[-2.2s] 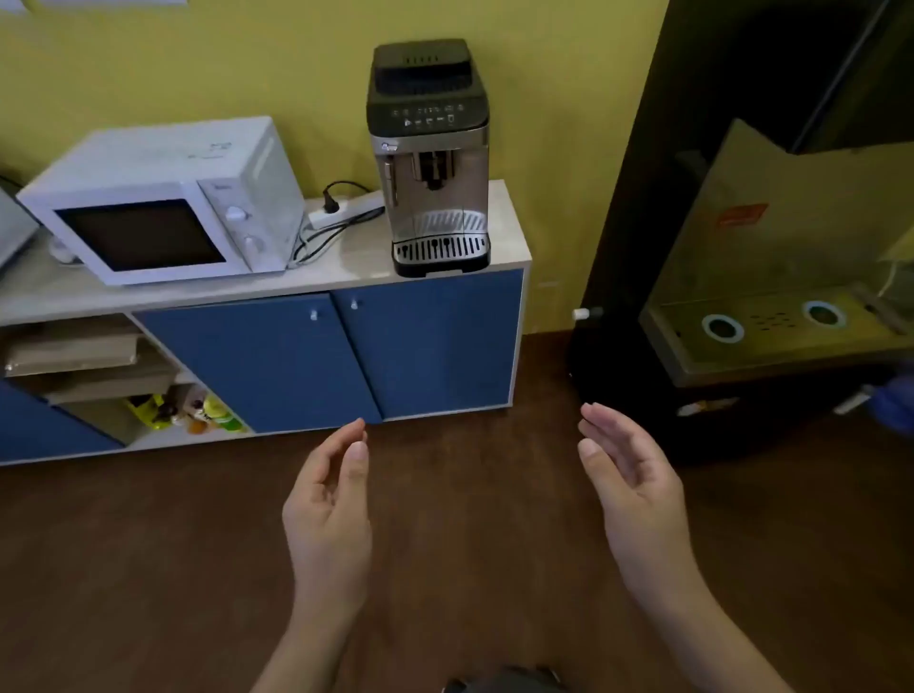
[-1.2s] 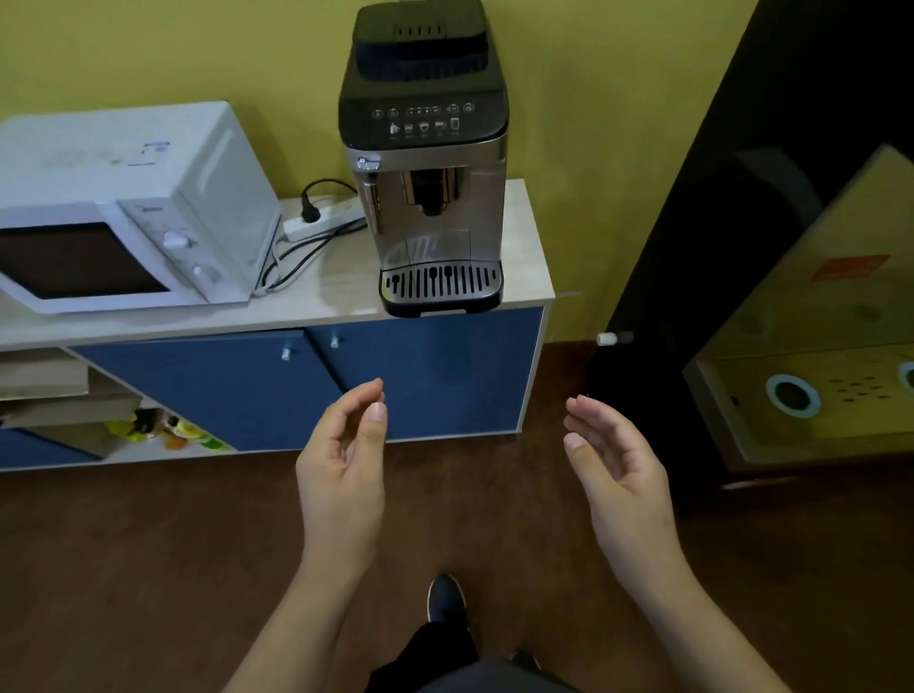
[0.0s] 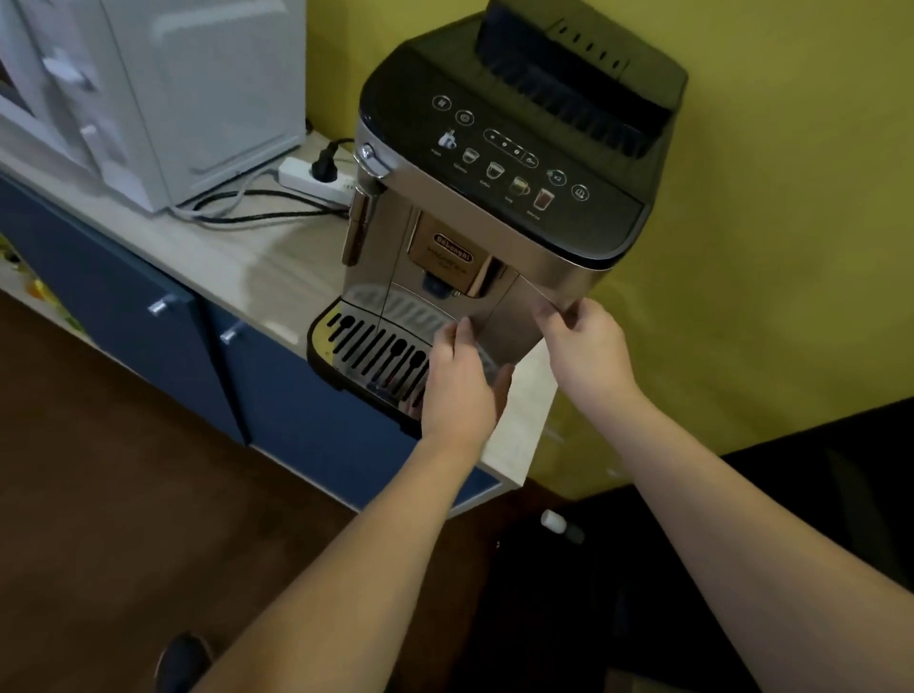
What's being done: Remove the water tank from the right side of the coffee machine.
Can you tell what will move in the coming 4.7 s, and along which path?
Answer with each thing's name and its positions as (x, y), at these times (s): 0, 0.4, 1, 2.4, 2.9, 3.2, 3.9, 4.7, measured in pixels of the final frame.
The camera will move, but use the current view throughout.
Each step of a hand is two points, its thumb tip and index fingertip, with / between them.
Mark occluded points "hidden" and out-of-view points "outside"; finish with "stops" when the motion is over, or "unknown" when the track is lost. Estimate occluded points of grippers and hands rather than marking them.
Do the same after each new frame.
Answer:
clear water tank with silver front: (511, 326) (520, 321) (520, 327) (519, 372) (503, 395) (505, 446) (630, 365) (569, 371)
narrow transparent tank lid: hidden hidden hidden (592, 328) (589, 350) (644, 429) (737, 316) (691, 255)
left hand: (506, 364)/(471, 315) (525, 355)/(480, 315) (528, 362)/(483, 323) (538, 394)/(479, 358) (531, 438)/(473, 394) (541, 541)/(469, 482) (666, 413)/(608, 366) (614, 305)/(609, 286)
right hand: (542, 295)/(546, 315) (553, 287)/(544, 318) (567, 301)/(562, 357) (540, 334)/(543, 362) (532, 346)/(527, 352) (522, 420)/(541, 445) (653, 335)/(645, 349) (654, 285)/(642, 288)

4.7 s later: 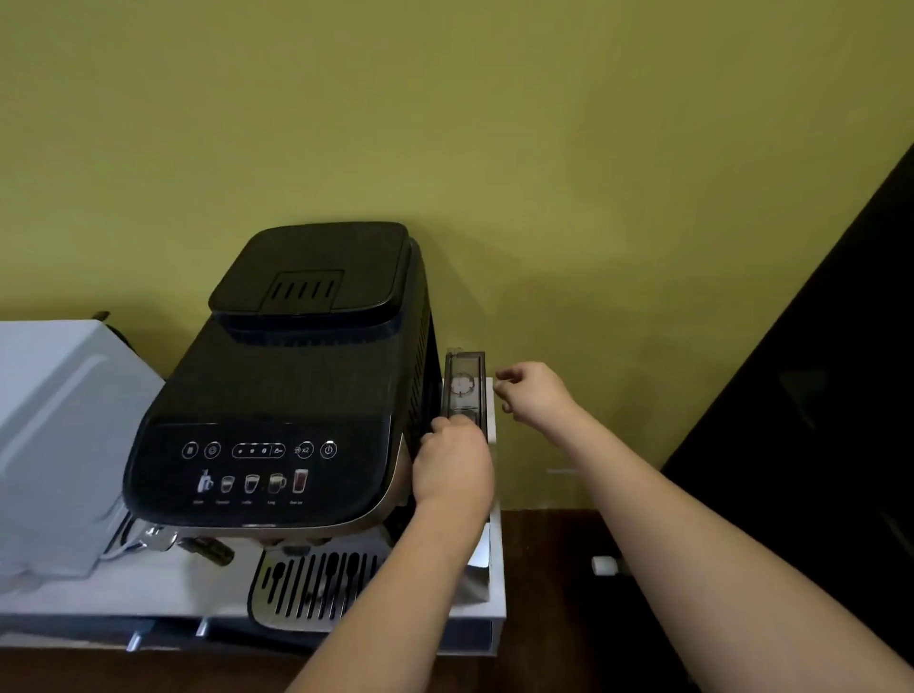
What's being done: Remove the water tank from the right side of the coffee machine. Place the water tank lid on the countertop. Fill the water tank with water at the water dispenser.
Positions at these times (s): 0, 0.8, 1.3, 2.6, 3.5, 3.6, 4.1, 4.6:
clear water tank with silver front: (473, 426) (473, 426) (473, 426) (473, 426) (473, 426) (465, 477) (469, 459) (517, 501)
narrow transparent tank lid: (464, 407) (457, 330) outside (135, 505) (173, 556) stops
left hand: (457, 446)/(451, 424) (460, 351)/(457, 360) (30, 230)/(30, 246) (176, 542)/(176, 553) (471, 599)/(441, 555) (490, 563)/(443, 513) (495, 513)/(432, 483) (516, 589)/(463, 528)
right hand: (496, 385)/(495, 384) (472, 292)/(480, 307) outside (204, 539)/(221, 526) (525, 563)/(514, 541) (539, 526)/(514, 479) (493, 461)/(433, 436) (540, 548)/(498, 480)

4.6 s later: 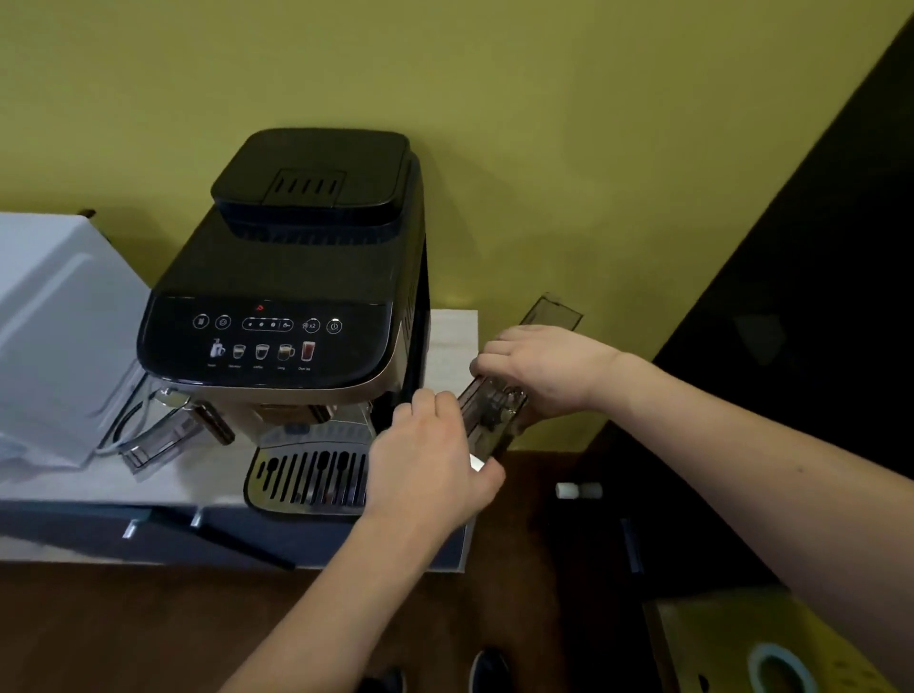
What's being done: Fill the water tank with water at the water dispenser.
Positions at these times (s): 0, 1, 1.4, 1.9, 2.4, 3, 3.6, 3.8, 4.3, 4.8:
clear water tank with silver front: (500, 400) outside outside outside outside outside outside outside outside outside
left hand: (499, 451)/(454, 405) outside outside outside outside outside outside outside outside outside
right hand: (519, 432)/(485, 375) outside outside outside outside outside outside outside outside outside

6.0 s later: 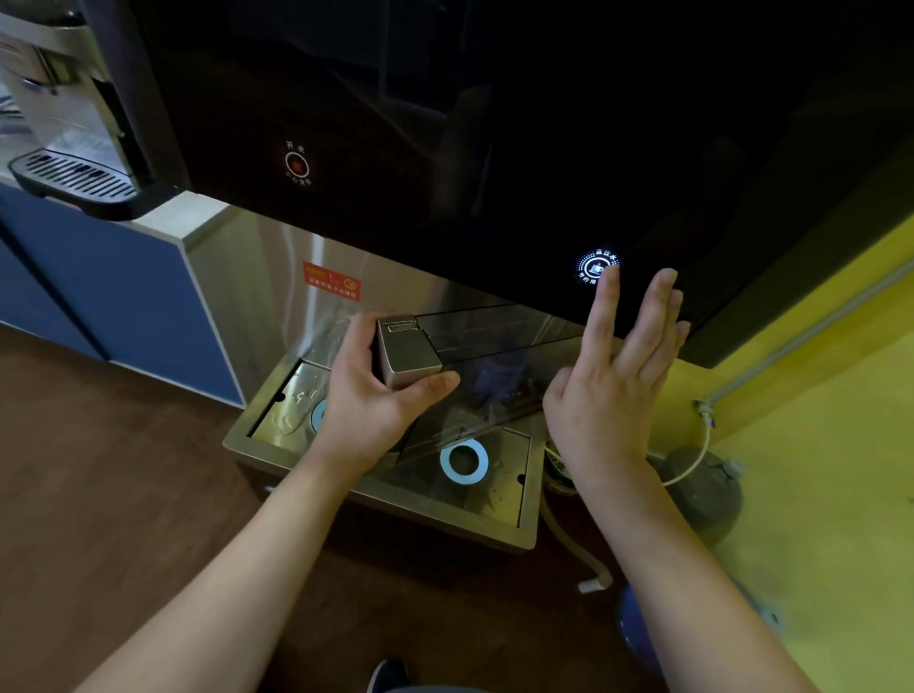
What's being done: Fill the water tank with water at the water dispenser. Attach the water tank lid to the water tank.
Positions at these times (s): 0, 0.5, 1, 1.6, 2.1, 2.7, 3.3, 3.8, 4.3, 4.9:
clear water tank with silver front: (483, 369) (483, 370) (483, 370) (482, 369) (423, 377) (117, 324) (13, 209) (93, 129) (178, 128) (145, 160)
left hand: (455, 376)/(416, 314) (451, 377)/(416, 317) (455, 376)/(416, 315) (457, 375)/(420, 313) (366, 375)/(346, 317) outside/(10, 231) outside (20, 134)/(23, 104) (145, 127)/(134, 116) (99, 141)/(109, 126)
right hand: (587, 362)/(620, 269) (587, 360)/(622, 270) (587, 360)/(619, 268) (577, 356)/(619, 271) (416, 400)/(432, 306) (69, 336)/(132, 259) outside/(29, 167) (107, 144)/(96, 110) (194, 128)/(173, 103) (158, 92)/(165, 62)

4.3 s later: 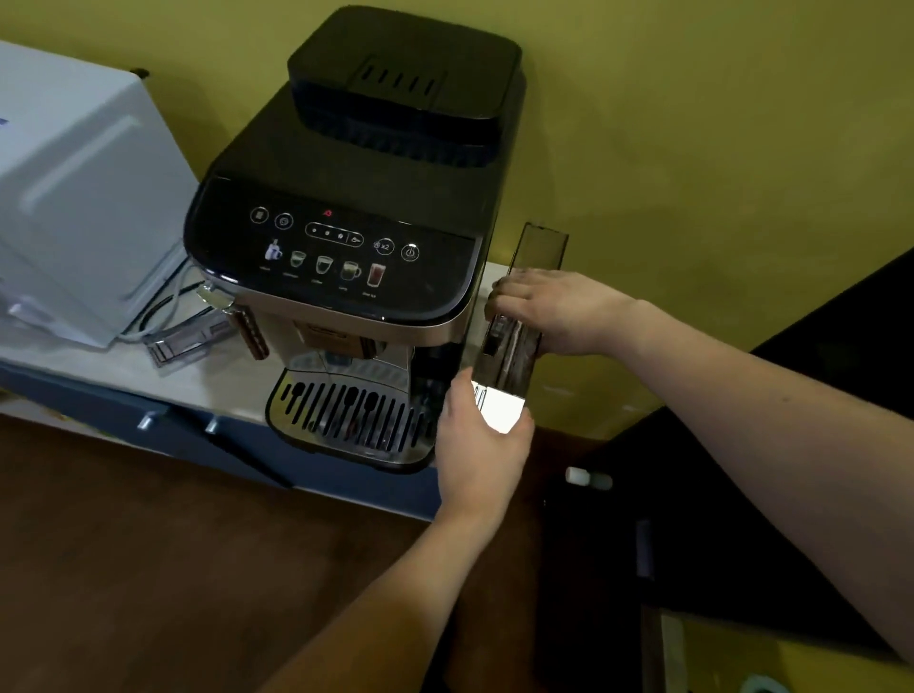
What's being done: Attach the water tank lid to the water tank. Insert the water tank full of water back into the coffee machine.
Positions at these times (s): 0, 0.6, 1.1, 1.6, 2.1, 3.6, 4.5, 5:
clear water tank with silver front: (511, 347) (477, 409) (477, 409) (477, 409) (477, 409) (477, 409) (510, 319) (511, 378)
narrow transparent tank lid: (197, 334) (197, 334) (197, 334) (227, 316) outside (524, 278) (518, 285) (523, 342)
left hand: (530, 405)/(479, 366) (470, 445)/(446, 389) (166, 389)/(173, 359) (174, 363)/(163, 343) (49, 185)/(35, 146) (511, 353)/(493, 334) (514, 358)/(468, 317) (493, 451)/(450, 367)
right hand: (536, 344)/(494, 305) (558, 355)/(554, 293) (237, 437)/(228, 432) (222, 331)/(237, 343) outside (541, 290)/(543, 305) (533, 310)/(519, 313) (526, 365)/(522, 373)

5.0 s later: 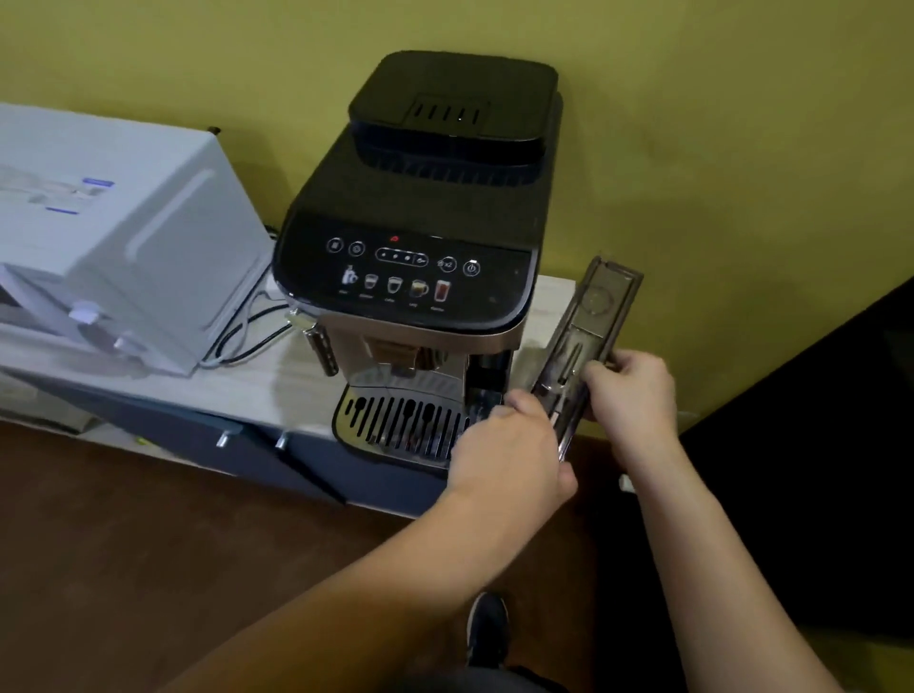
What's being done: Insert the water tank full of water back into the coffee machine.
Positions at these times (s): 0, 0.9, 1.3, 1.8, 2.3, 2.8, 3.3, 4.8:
clear water tank with silver front: (568, 383) (447, 509) (456, 471) (477, 412) (479, 430) (470, 446) (465, 436) (485, 368)
narrow transparent tank lid: (578, 347) (450, 473) (461, 423) (481, 376) (483, 386) (479, 384) (482, 371) hidden
left hand: (558, 453)/(510, 375) (434, 620)/(373, 506) (467, 545)/(401, 467) (496, 448)/(433, 417) (498, 471)/(432, 448) (475, 476)/(441, 442) (446, 430)/(445, 424) (477, 414)/(472, 344)
right hand: (583, 369)/(578, 378) (468, 491)/(471, 503) (490, 442)/(489, 459) (503, 376)/(486, 367) (504, 373)/(507, 381) (485, 412)/(487, 395) (474, 450)/(516, 376) (502, 347)/(517, 345)

